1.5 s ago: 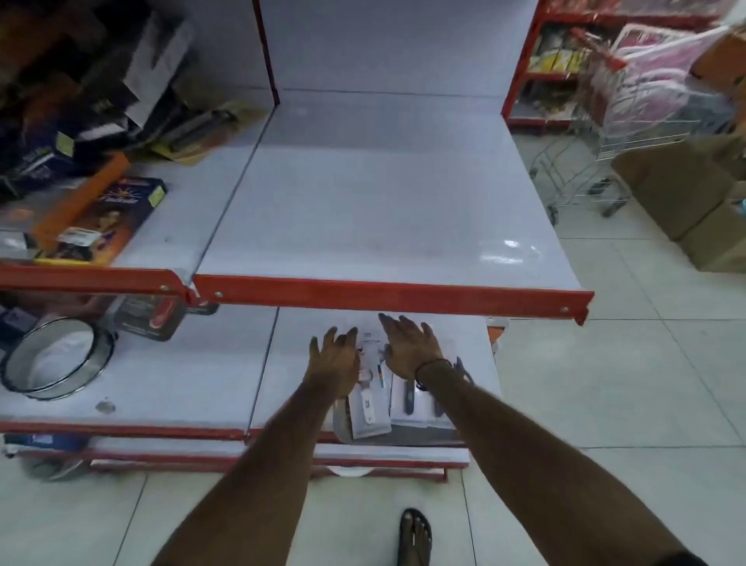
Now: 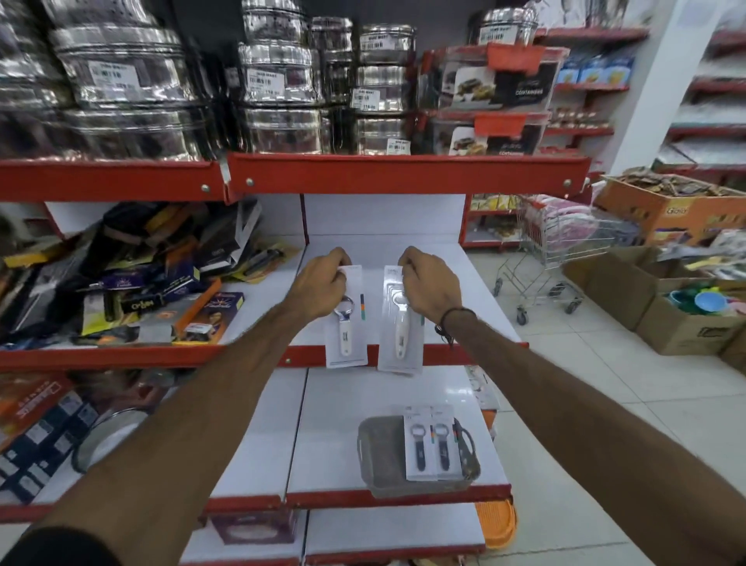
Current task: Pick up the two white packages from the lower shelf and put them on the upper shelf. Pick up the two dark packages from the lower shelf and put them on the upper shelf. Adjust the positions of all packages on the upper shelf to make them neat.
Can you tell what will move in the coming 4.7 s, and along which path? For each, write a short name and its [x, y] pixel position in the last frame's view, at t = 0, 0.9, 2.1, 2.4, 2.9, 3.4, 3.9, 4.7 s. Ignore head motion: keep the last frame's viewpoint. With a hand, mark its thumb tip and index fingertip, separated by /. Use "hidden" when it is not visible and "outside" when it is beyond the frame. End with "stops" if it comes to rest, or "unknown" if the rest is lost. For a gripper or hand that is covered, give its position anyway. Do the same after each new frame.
dark bottle opener package: [418, 443] [418, 443] [418, 443] [419, 439] [406, 414] [423, 306] [426, 316] [423, 336]
dark bottle opener package: [444, 442] [444, 442] [444, 442] [446, 435] [455, 420] [474, 316] [466, 313] hidden
left hand: [335, 275]/[346, 272] [342, 289]/[344, 278] [420, 423]/[416, 393] [413, 410]/[415, 400] [408, 400]/[413, 377] [416, 267]/[424, 258] [424, 289]/[425, 285] [338, 338]/[351, 326]
right hand: [411, 264]/[403, 267] [394, 284]/[387, 280] [441, 418]/[437, 392] [444, 401]/[442, 396] [457, 394]/[450, 381] [478, 266]/[473, 269] [465, 269]/[463, 277] [395, 341]/[387, 315]

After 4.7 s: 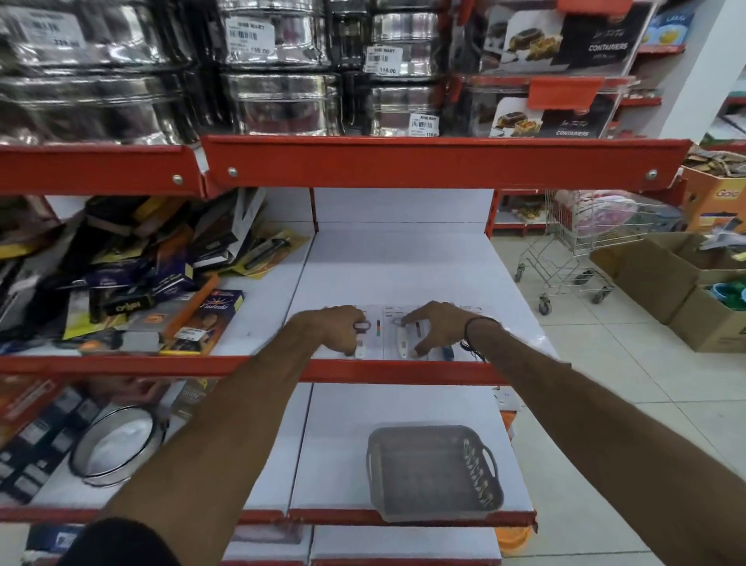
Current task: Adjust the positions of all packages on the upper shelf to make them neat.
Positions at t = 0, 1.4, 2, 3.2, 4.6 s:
dark bottle opener package: [444, 350] [434, 336] stops
dark bottle opener package: hidden [493, 348] [493, 348] [493, 348] [477, 336]
left hand: [346, 351]/[361, 338] [389, 356]/[382, 319] [404, 347]/[388, 312] [425, 354]/[414, 316] [425, 354]/[417, 314]
right hand: [412, 355]/[403, 323] [452, 357]/[438, 322] [443, 354]/[440, 323] [451, 351]/[447, 316] [481, 354]/[475, 324]

